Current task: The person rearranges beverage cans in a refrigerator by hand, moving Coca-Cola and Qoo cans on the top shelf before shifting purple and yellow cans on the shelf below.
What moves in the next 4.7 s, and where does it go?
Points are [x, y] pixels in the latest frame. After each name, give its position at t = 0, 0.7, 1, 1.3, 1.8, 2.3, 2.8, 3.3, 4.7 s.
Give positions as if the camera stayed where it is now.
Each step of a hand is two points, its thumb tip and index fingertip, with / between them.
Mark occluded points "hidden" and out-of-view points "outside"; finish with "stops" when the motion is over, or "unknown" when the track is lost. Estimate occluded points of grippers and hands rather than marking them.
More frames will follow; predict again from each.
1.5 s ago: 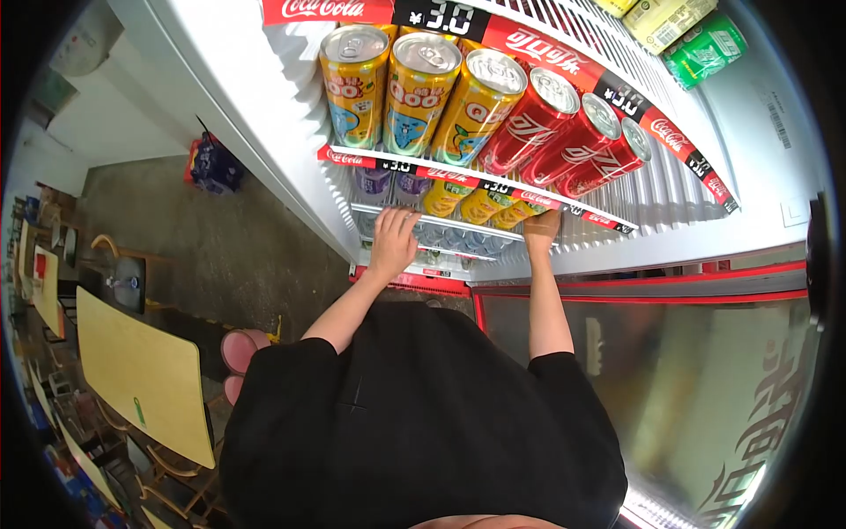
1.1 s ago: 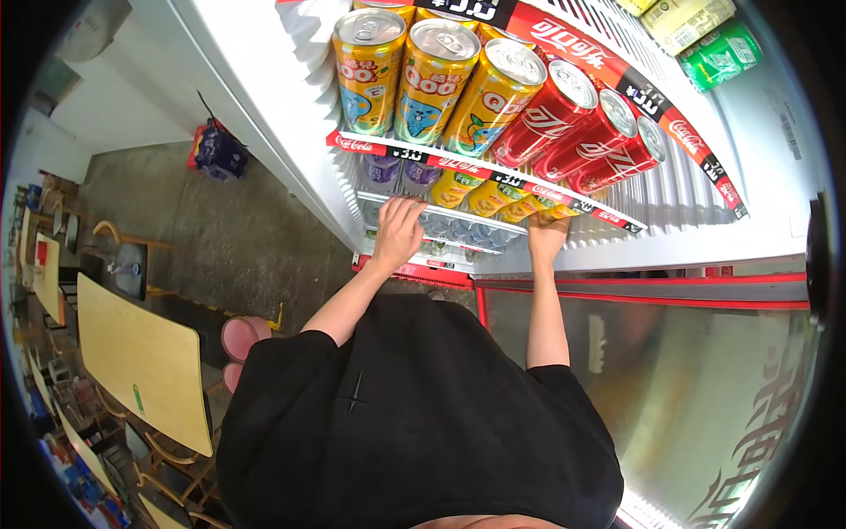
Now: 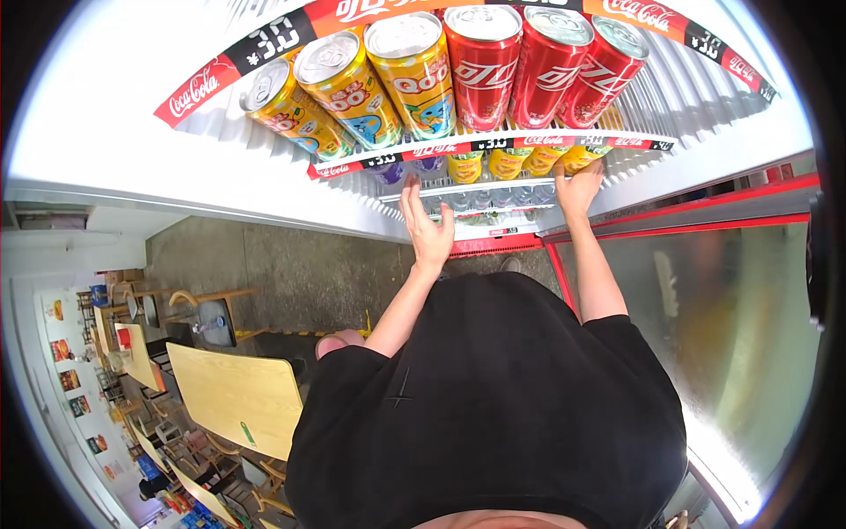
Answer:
left hand: [441, 205]/[418, 180] [456, 182]/[445, 168] [461, 184]/[454, 174] [453, 188]/[437, 182] [444, 168]/[404, 156] [450, 165]/[414, 167] [451, 181]/[414, 171] [450, 180]/[427, 198] [441, 201]/[412, 183]

